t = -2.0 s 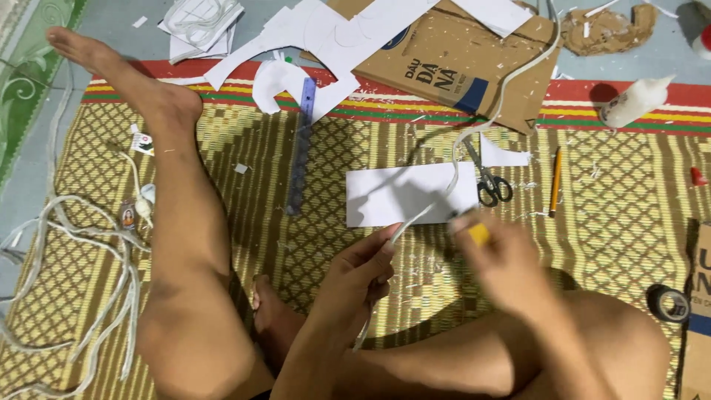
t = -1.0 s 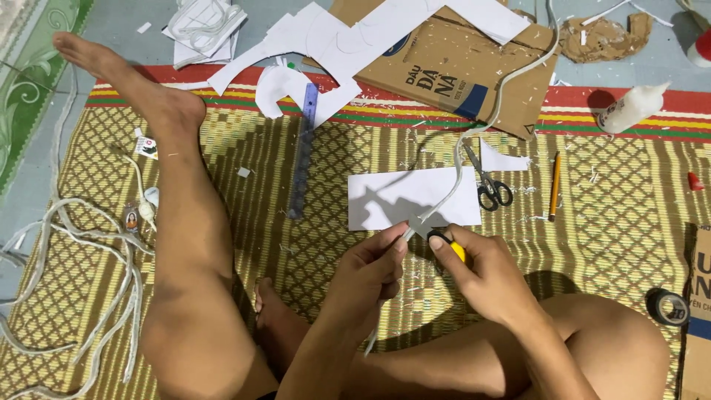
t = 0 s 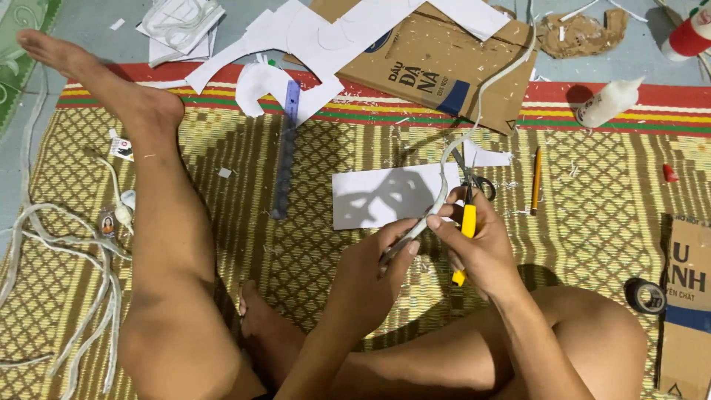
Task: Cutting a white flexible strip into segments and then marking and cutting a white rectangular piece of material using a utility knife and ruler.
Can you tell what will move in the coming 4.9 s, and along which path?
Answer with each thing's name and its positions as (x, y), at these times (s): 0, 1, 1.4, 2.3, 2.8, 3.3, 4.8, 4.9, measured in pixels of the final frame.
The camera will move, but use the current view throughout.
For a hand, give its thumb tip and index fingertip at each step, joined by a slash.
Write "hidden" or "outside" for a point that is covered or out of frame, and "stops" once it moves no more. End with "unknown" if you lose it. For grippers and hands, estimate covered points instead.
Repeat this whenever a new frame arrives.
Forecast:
yellow utility knife: (469, 220) (479, 212) (429, 242) (475, 218) (426, 250) (438, 245) (466, 227) (438, 244)
long white flexible strip: (447, 153) (447, 154) (419, 150) (438, 158) (441, 158) (441, 160) (447, 170) (455, 173)
left hand: (411, 250)/(411, 232) (412, 242)/(429, 234) (389, 224)/(402, 205) (381, 244)/(400, 221) (383, 239)/(402, 219) (378, 246)/(395, 226) (375, 246)/(392, 231) (375, 244)/(394, 235)
right hand: (438, 223)/(449, 203) (449, 213)/(457, 202) (416, 243)/(412, 253) (457, 217)/(454, 232) (414, 251)/(414, 262) (434, 240)/(425, 244) (452, 224)/(447, 237) (426, 241)/(415, 240)

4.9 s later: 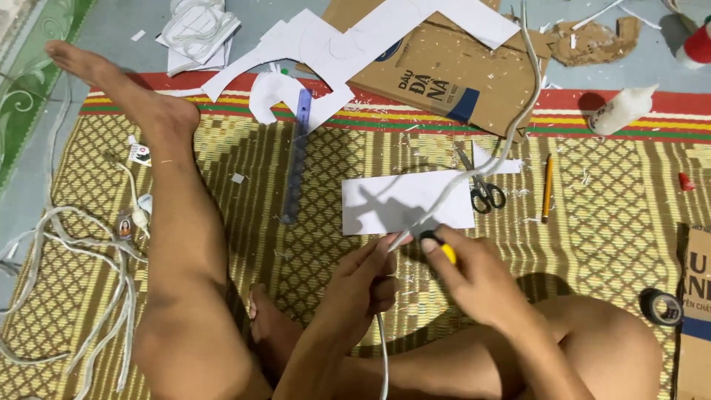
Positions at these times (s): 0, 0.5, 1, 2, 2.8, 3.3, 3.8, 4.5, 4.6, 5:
yellow utility knife: (444, 249) (438, 254) (440, 252) (454, 243) (436, 250) (496, 224) (452, 244) (460, 241) (468, 235) (498, 225)
long white flexible strip: (462, 178) (469, 176) (446, 163) (456, 168) (448, 166) (419, 162) (453, 165) (466, 174) (476, 171) (510, 170)
left hand: (382, 248)/(401, 239) (399, 250)/(414, 249) (398, 248)/(411, 235) (389, 244)/(401, 227) (387, 245)/(397, 226) (358, 250)/(376, 233) (378, 256)/(395, 238) (399, 251)/(419, 241) (407, 254)/(424, 242) (409, 261)/(426, 263)
right hand: (433, 245)/(422, 244) (426, 249)/(418, 242) (428, 248)/(418, 240) (449, 237)/(439, 238) (421, 249)/(415, 257) (479, 218)/(474, 228) (438, 242)/(434, 255) (436, 234)/(427, 232) (440, 231)/(433, 229) (468, 224)/(463, 218)

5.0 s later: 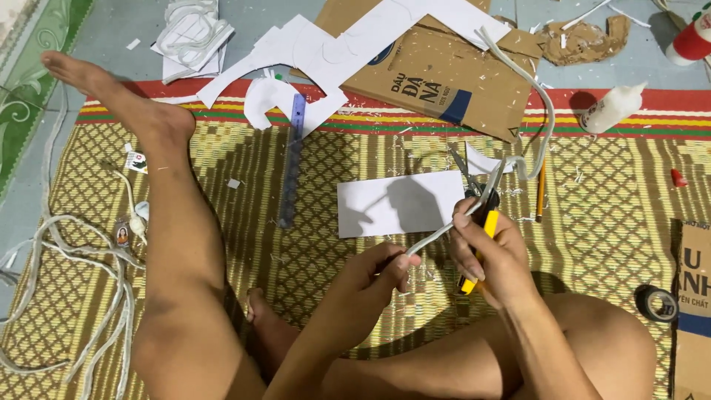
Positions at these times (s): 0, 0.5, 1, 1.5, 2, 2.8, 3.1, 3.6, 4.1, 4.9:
yellow utility knife: (490, 223) (469, 236) (450, 242) (443, 250) (436, 250) (460, 236) (434, 256) (435, 261) (439, 259) (446, 252)
long white flexible strip: (500, 169) (473, 175) (476, 181) (476, 182) (464, 169) (453, 167) (464, 164) (477, 170) (475, 171) (474, 190)
left hand: (402, 261)/(419, 263) (406, 258)/(417, 280) (402, 253)/(418, 233) (402, 242)/(416, 234) (387, 238)/(400, 226) (377, 238)/(396, 231) (391, 241)/(408, 226) (395, 248)/(413, 227) (394, 248)/(411, 231) (382, 250)/(402, 242)
right hand: (460, 223)/(455, 218) (440, 233)/(435, 231) (446, 241)/(436, 259) (434, 246)/(432, 271) (424, 247)/(430, 277) (459, 233)/(452, 257) (424, 254)/(429, 282) (425, 260)/(432, 287) (427, 259)/(436, 287) (438, 250)/(440, 279)

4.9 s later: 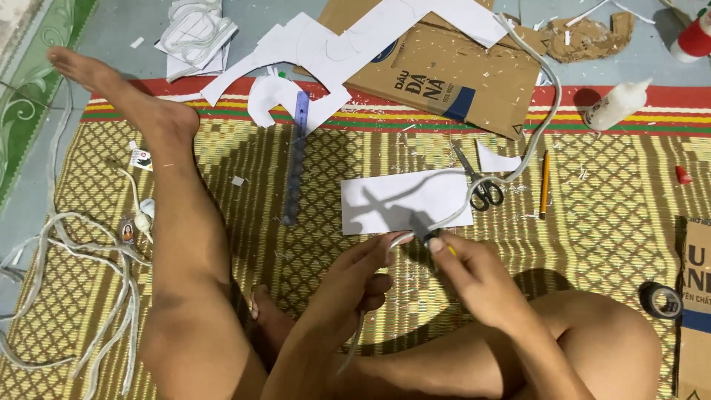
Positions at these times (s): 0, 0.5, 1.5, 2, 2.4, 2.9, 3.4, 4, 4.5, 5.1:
yellow utility knife: (447, 248) (437, 253) (435, 249) (435, 246) (510, 217) (453, 226) (459, 227) (437, 244) (430, 251) (429, 251)
long white flexible strip: (474, 186) (477, 170) (481, 173) (472, 167) (444, 164) (445, 148) (451, 143) (427, 132) (438, 139) (446, 137)
left hand: (382, 246)/(402, 239) (393, 242)/(404, 234) (391, 234)/(403, 238) (388, 233)/(401, 236) (352, 242)/(368, 230) (399, 255)/(411, 248) (416, 243)/(426, 251) (396, 239)/(406, 227) stops
right hand: (438, 246)/(441, 275) (426, 252)/(430, 281) (423, 247)/(430, 279) (424, 245)/(426, 272) (503, 201)/(497, 227) (428, 225)/(426, 230) (435, 225)/(430, 225) (422, 245)/(423, 267) (417, 253)/(426, 279) (411, 251)/(425, 276)

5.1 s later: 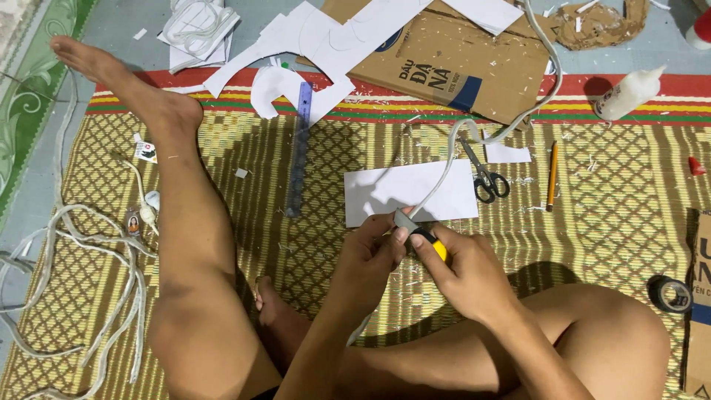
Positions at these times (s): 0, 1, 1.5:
yellow utility knife: (434, 246) (430, 249) (531, 204)
long white flexible strip: (454, 129) (457, 138) (449, 152)
left hand: (400, 231)/(412, 220) (397, 240)/(407, 224) (385, 243)/(397, 230)
right hand: (417, 246)/(431, 271) (414, 247)/(424, 276) (515, 198)/(507, 218)

